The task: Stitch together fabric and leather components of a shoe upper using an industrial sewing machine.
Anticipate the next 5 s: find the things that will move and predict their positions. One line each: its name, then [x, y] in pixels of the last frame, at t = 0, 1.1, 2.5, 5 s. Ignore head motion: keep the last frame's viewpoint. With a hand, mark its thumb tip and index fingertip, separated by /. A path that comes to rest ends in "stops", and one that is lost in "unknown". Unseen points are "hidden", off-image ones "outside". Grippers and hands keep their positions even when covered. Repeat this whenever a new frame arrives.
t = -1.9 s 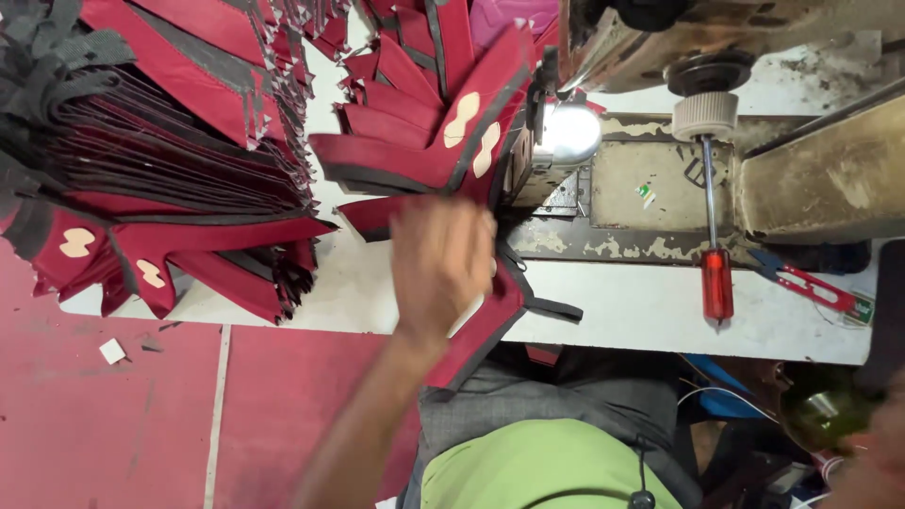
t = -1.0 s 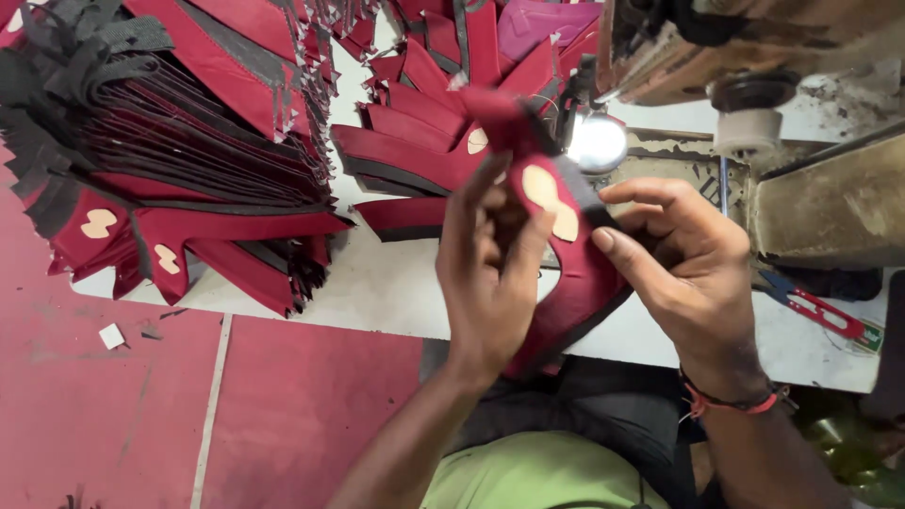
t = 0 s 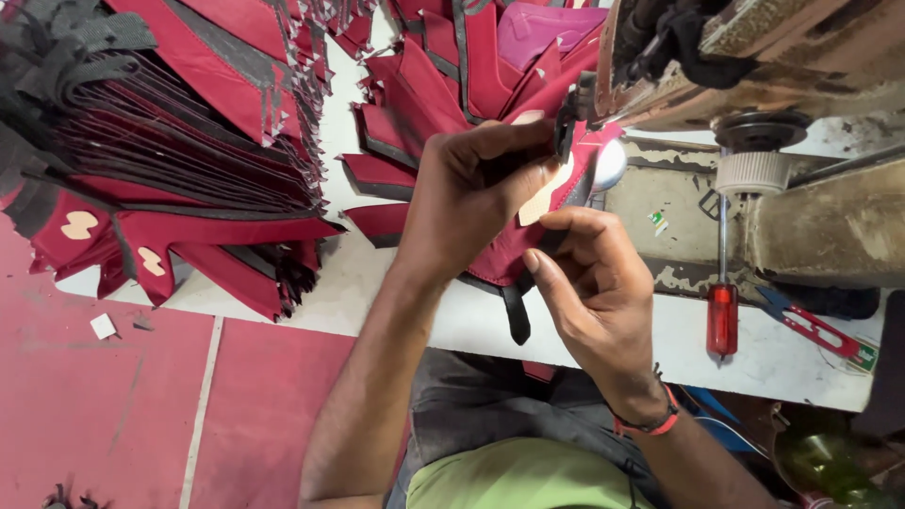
red shoe upper with cream patches: [537, 209] [565, 208] [557, 202] [613, 174]
left hand: [547, 172]/[563, 130] [556, 216]/[540, 146] [562, 173]/[567, 90] [562, 191]/[569, 171]
right hand: [531, 262]/[545, 225] [579, 262]/[580, 226] [590, 227]/[583, 203] [785, 270]/[819, 226]

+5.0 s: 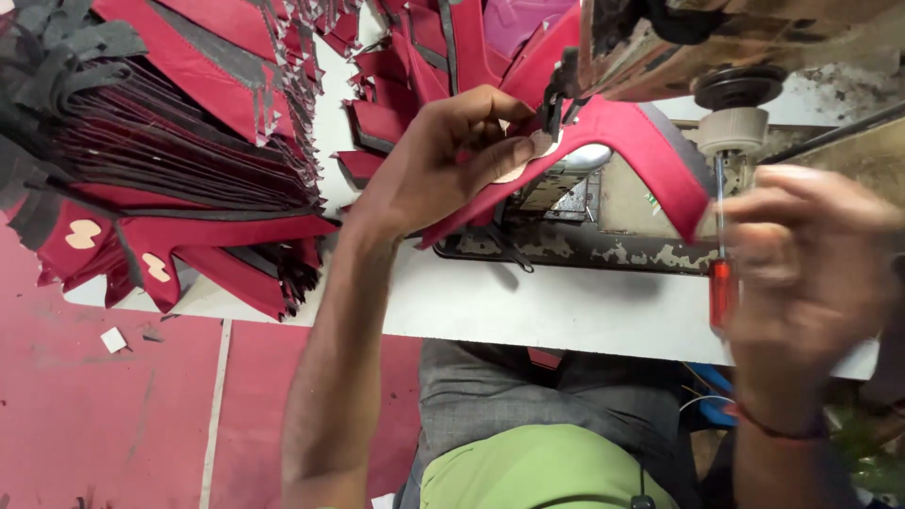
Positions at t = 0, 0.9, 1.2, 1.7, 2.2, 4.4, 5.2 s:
red shoe upper with cream patches: [580, 134] [534, 147] [535, 149] [527, 155] [518, 165] [536, 152] [528, 157]
left hand: [532, 155]/[538, 134] [511, 162]/[508, 158] [533, 167]/[521, 152] [524, 156]/[487, 67] [522, 146]/[552, 61] outside/[548, 24] [520, 150]/[525, 126]
right hand: [756, 220]/[785, 175] [513, 222]/[535, 176] [562, 219]/[569, 168] [534, 220]/[538, 198] [516, 207]/[521, 187] unknown

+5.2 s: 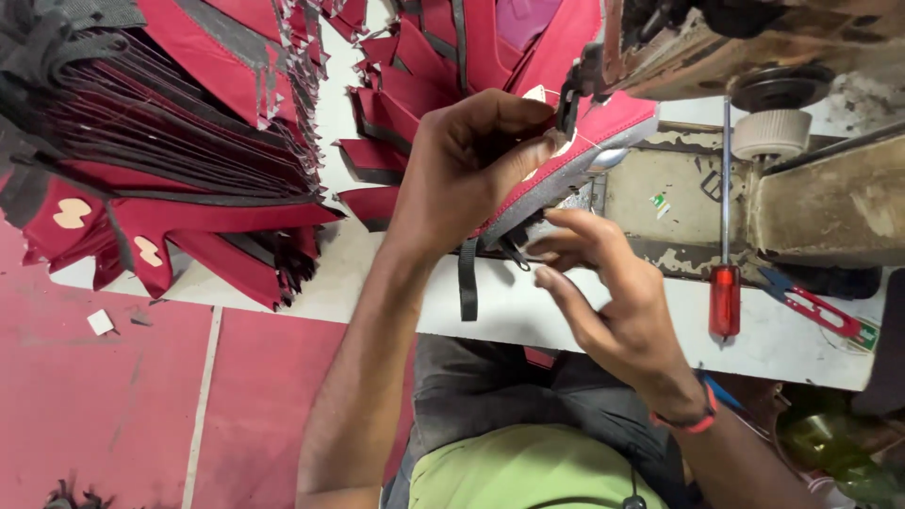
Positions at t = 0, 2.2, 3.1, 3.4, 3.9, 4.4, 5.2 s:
red shoe upper with cream patches: [559, 156] [509, 112] [504, 116] [507, 62] [507, 74] [490, 127] [474, 157]
fanned pile of red shoe uppers: [417, 99] [417, 99] [417, 99] outside [410, 33] [457, 103] [425, 130]
left hand: [551, 148]/[558, 123] [514, 177]/[471, 85] [466, 186]/[458, 98] [467, 97]/[461, 50] [508, 131]/[478, 70] [487, 176]/[466, 115] [379, 239]/[351, 202]
right hand: [541, 281]/[550, 216] [891, 262]/[903, 234] [534, 153]/[513, 140] [528, 109]/[525, 79] [592, 174]/[580, 118] [540, 287]/[532, 256] [547, 289]/[540, 260]

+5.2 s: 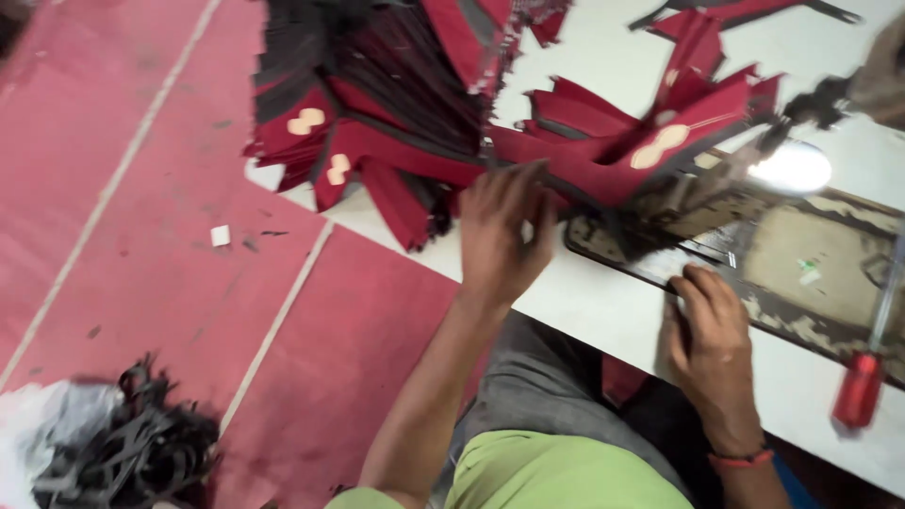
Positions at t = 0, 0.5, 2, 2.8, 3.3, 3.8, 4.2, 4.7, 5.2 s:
bundle of red and black shoe uppers: [375, 113] [375, 113] [369, 81] [369, 78] [366, 78] [309, 84] [285, 110] [705, 395] [761, 326]
red shoe upper with cream patches: [342, 133] [342, 133] [335, 67] [333, 57] [323, 55] [246, 86] [208, 117] [706, 460] [775, 333]
left hand: [549, 203]/[545, 158] [357, 180]/[322, 148] [375, 82]/[378, 107] [386, 79]/[391, 80] [368, 61]/[389, 78] [265, 82]/[288, 52] [313, 175]/[319, 176] [614, 475]/[580, 441] [688, 352]/[700, 308]
right hand: [670, 312]/[674, 280] [668, 318]/[668, 281] [666, 320]/[670, 284] [665, 322]/[667, 285] [666, 321]/[667, 285] [665, 320]/[667, 285] [678, 321]/[683, 291] [792, 436]/[771, 405] [845, 320]/[810, 289]

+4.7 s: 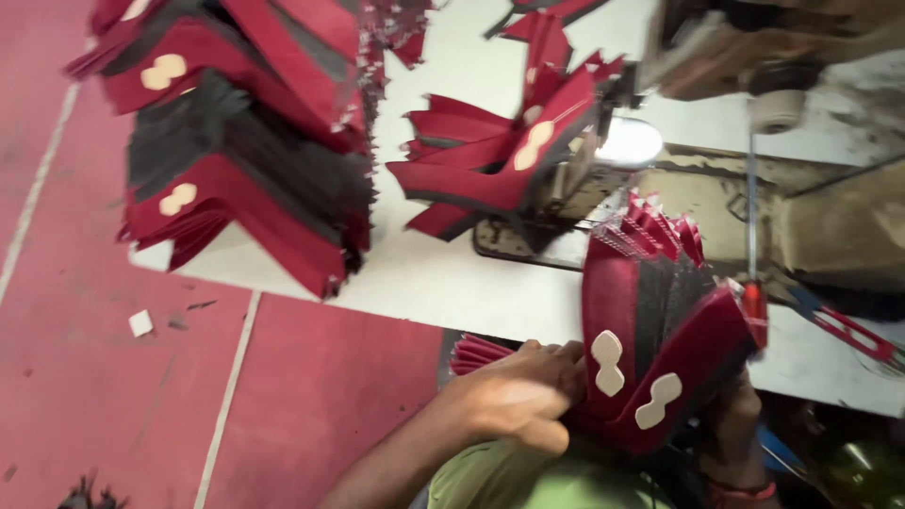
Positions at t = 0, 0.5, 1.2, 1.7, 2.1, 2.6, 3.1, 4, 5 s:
bundle of red and black shoe uppers: [636, 346] [669, 269] [658, 268] [635, 236] stops
red shoe upper with cream patches: [651, 407] [685, 273] [679, 260] [667, 283] [642, 176] [623, 159] [613, 154] [601, 142] [633, 158]
left hand: [555, 438]/[527, 415] [608, 308]/[616, 266] [630, 305]/[635, 263] [670, 338]/[654, 295] [628, 146]/[607, 107] [640, 119]/[659, 83] [634, 125]/[657, 104] [600, 133]/[643, 71] [625, 141]/[637, 88]
right hand: [725, 368]/[703, 344] [729, 249]/[702, 228] [695, 264]/[718, 228] [708, 305]/[692, 287] [665, 173]/[648, 169] [638, 185]/[632, 180] [619, 181]/[617, 181] [600, 170]/[585, 171] [644, 193]/[631, 176]

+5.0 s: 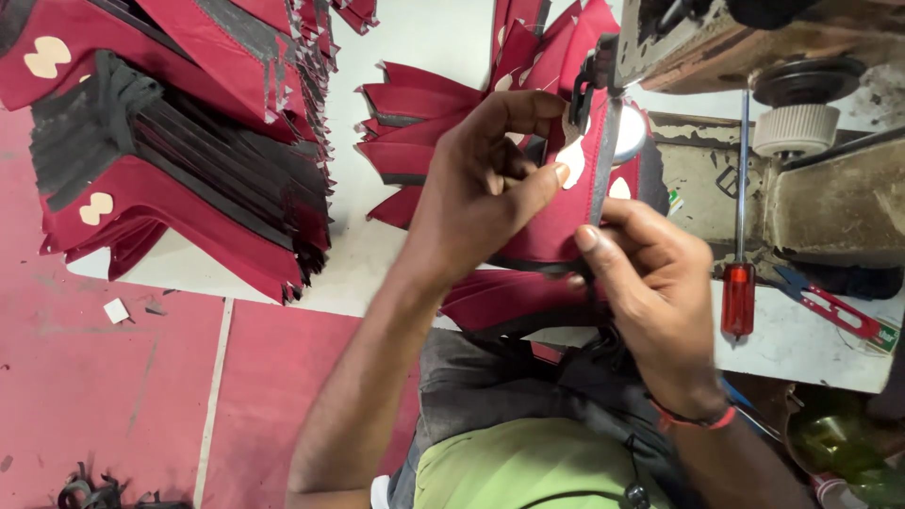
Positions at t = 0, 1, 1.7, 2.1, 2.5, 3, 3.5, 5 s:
red shoe upper with cream patches: [568, 198] [561, 171] [583, 179] [587, 170] [589, 155] [598, 151] [620, 133] [575, 160]
left hand: [557, 178]/[565, 113] [560, 150]/[611, 72] [572, 145]/[576, 54] [573, 129]/[564, 43] [565, 127]/[564, 34] [534, 69]/[531, 83] [564, 136]/[578, 119] [584, 170]/[569, 144]
right hand: [583, 239]/[569, 216] [552, 227]/[555, 209] [636, 188]/[629, 174] [645, 172]/[634, 158] unknown

